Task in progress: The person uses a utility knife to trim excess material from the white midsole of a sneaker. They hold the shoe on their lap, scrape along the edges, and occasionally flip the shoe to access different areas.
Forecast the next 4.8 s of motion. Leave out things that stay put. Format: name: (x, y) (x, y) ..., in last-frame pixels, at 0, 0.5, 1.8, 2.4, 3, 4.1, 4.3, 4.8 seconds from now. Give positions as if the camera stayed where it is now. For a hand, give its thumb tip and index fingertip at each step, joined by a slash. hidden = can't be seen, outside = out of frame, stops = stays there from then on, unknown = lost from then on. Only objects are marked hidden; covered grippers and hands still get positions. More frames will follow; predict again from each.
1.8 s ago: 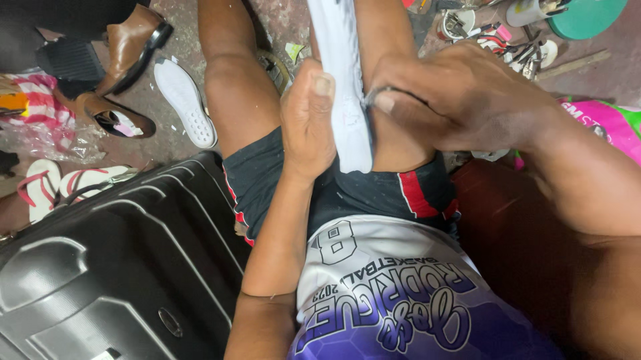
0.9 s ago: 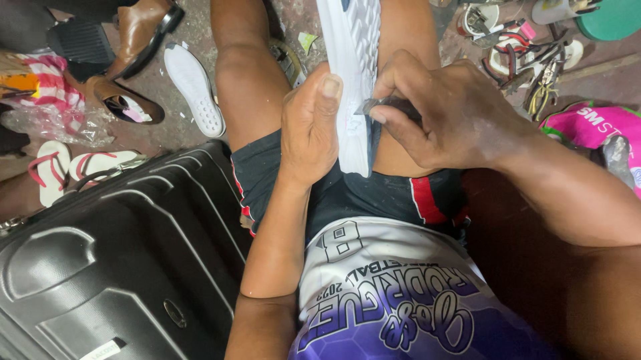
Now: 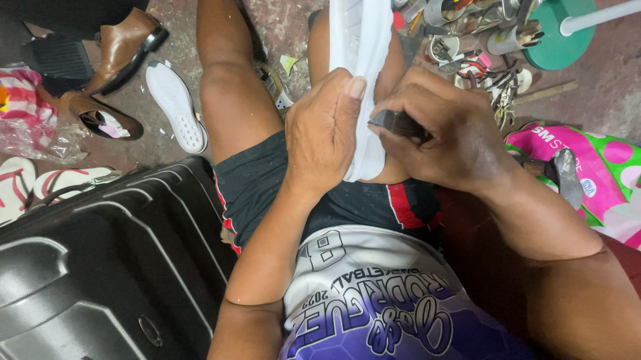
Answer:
white and blue-gray sneaker sole: (365, 55) (361, 47) (348, 33) stops
small metal utility knife: (399, 123) (411, 105) (382, 69) (384, 65) (383, 76) (378, 77) (377, 85) (376, 89)
left hand: (357, 82)/(350, 102) (347, 78)/(348, 76) (331, 59)/(335, 76) (332, 61)/(335, 80) (334, 61)/(337, 81) (331, 64)/(337, 79) stops
right hand: (376, 131)/(380, 112) (380, 109)/(391, 102) (363, 68)/(378, 61) (365, 62)/(379, 54) (364, 79)/(382, 73) (365, 84)/(380, 68) (362, 88)/(375, 73) (360, 91)/(374, 73)

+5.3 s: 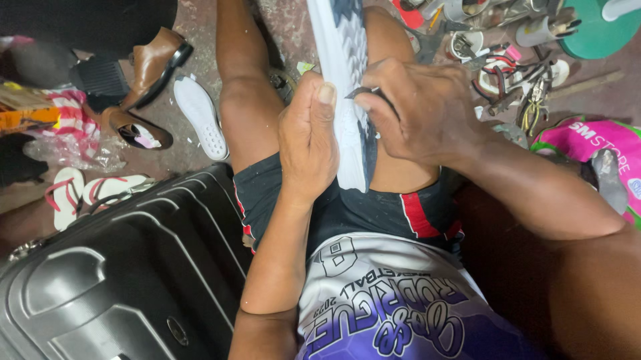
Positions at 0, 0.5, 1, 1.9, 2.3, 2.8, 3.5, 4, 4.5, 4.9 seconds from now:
white and blue-gray sneaker sole: (345, 60) (347, 63) (350, 63) (345, 65) (353, 64) (347, 63) (351, 67) (321, 67) (268, 85) (263, 140)
small metal utility knife: (374, 94) (380, 101) (388, 102) (386, 108) (408, 107) (393, 99) (396, 112) (420, 107) (391, 161) (360, 160)
left hand: (325, 85)/(335, 99) (330, 89)/(336, 102) (335, 88)/(342, 92) (331, 89)/(339, 98) (340, 85)/(343, 103) (333, 90)/(340, 107) (339, 87)/(343, 110) (323, 101)/(332, 111) (319, 129)/(325, 124) (311, 156)/(312, 144)
right hand: (360, 103)/(376, 92) (362, 106)/(375, 91) (371, 109)/(382, 95) (363, 122)/(371, 103) (385, 125)/(401, 94) (365, 109)/(377, 93) (374, 115)/(383, 105) (412, 125)/(417, 95) (382, 163)/(390, 146) (373, 175)/(368, 149)

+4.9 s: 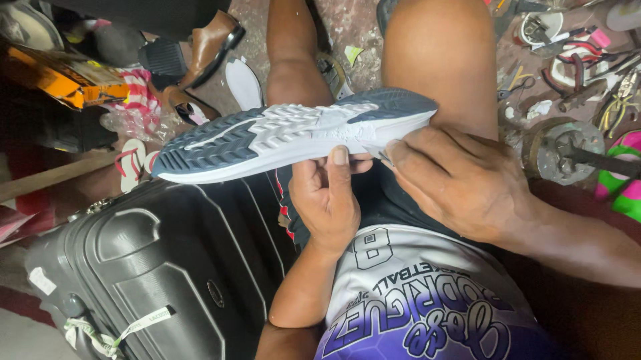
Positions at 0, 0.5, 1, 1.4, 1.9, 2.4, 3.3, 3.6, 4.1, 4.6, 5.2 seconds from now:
white and blue-gray sneaker sole: (292, 134) (294, 131) (295, 132) (295, 133) (295, 132) (294, 131) (293, 131) (292, 130) (290, 127) (328, 112) (339, 119)
small metal utility knife: (389, 158) (375, 152) (372, 150) (378, 148) (384, 147) (384, 148) (381, 148) (386, 144) (399, 134) (375, 134) (382, 137)
left hand: (339, 152)/(342, 139) (343, 148)/(343, 139) (347, 147)/(348, 141) (351, 148)/(352, 145) (350, 147)/(351, 140) (349, 147)/(351, 139) (353, 148)/(354, 143) (351, 148)/(353, 141) (348, 145)/(348, 132) (330, 165)/(348, 135) (328, 145)/(344, 140)
right hand: (402, 175)/(396, 148) (393, 171)/(385, 150) (394, 175)/(384, 150) (405, 179)/(390, 154) (411, 178)/(403, 159) (408, 172)/(403, 151) (407, 180)/(396, 154) (411, 179)/(403, 153) (407, 173)/(417, 150) (380, 135)/(383, 127) (368, 140)/(376, 138)

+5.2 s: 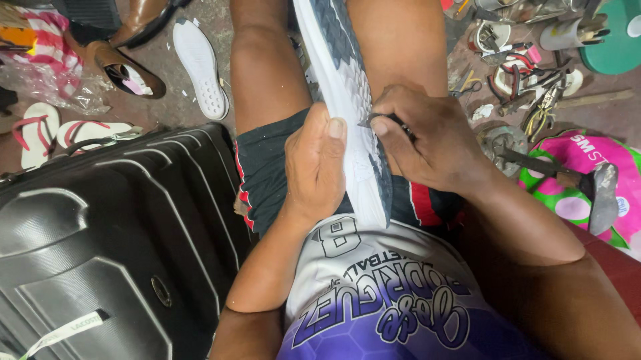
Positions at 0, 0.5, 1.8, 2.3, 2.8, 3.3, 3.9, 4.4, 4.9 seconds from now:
white and blue-gray sneaker sole: (349, 95) (353, 94) (359, 82) (363, 80) (363, 78) (366, 79) (366, 81) (368, 80) (357, 86)
small metal utility knife: (391, 120) (389, 119) (414, 127) (416, 128) (416, 127) (419, 126) (421, 132) (422, 137) (435, 111)
left hand: (336, 122)/(348, 120) (339, 115)/(354, 116) (349, 115)/(354, 129) (353, 116)/(362, 125) (355, 115)/(364, 124) (360, 116)/(363, 130) (361, 117)/(365, 128) (364, 116)/(368, 126) (342, 129)/(352, 109)
right hand: (376, 121)/(383, 120) (371, 121)/(387, 116) (388, 121)/(401, 106) (392, 121)/(403, 106) (393, 119)/(406, 107) (395, 122)/(410, 111) (397, 129)/(412, 119) (398, 133)/(412, 124) (432, 121)/(430, 109)

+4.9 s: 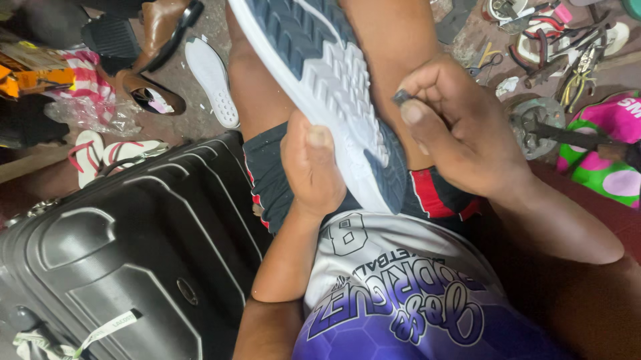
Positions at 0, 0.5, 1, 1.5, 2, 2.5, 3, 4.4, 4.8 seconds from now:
white and blue-gray sneaker sole: (329, 85) (292, 59) (284, 55) (265, 55) (223, 92) (249, 117) (337, 183) (308, 82) (310, 64)
small metal utility knife: (411, 100) (407, 127) (392, 116) (379, 117) (391, 111) (425, 126) (467, 27) (362, 68) (354, 50)
left hand: (314, 130)/(331, 108) (267, 124)/(268, 70) (279, 136)/(279, 91) (270, 100)/(282, 105) (270, 126)/(286, 107) (292, 155)/(308, 131) (261, 109)/(318, 87) (189, 61)/(199, 45) (225, 91)/(190, 102)
right hand: (406, 111)/(407, 99) (355, 154)/(359, 97) (342, 140)/(345, 87) (334, 123)/(331, 94) (356, 71)/(332, 69) (384, 27)/(365, 58) (425, 79)/(390, 61) (334, 110)/(350, 73) (329, 90)/(342, 46)

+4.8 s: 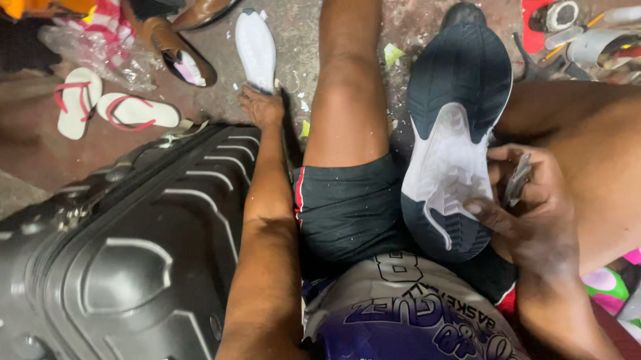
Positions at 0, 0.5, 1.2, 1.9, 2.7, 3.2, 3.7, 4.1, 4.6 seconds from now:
white and blue-gray sneaker sole: (451, 160) (439, 168) (435, 214) (435, 229) (396, 273) (459, 340) (567, 216) (619, 242) (569, 238)
white and blue-gray sneaker sole: (256, 54) (265, 71) (257, 113) (285, 147) (299, 110) stops
small metal utility knife: (518, 180) (508, 183) (506, 240) (500, 254) (461, 276) (502, 310) outside (595, 300) (550, 294)
left hand: (278, 84)/(235, 83) (270, 84)/(275, 87) (235, 230)/(297, 182) (233, 232)/(318, 213) (254, 190)/(317, 137) (382, 339)/(390, 291) (458, 289)/(452, 251) (491, 322)/(491, 274) (435, 279)/(459, 238)
right hand: (470, 206)/(495, 159) (459, 208)/(480, 158) (455, 254)/(480, 204) (456, 269)/(476, 221) (431, 309)/(427, 251) outside/(459, 310) outside (537, 299)/(573, 286) (550, 298)/(579, 286)

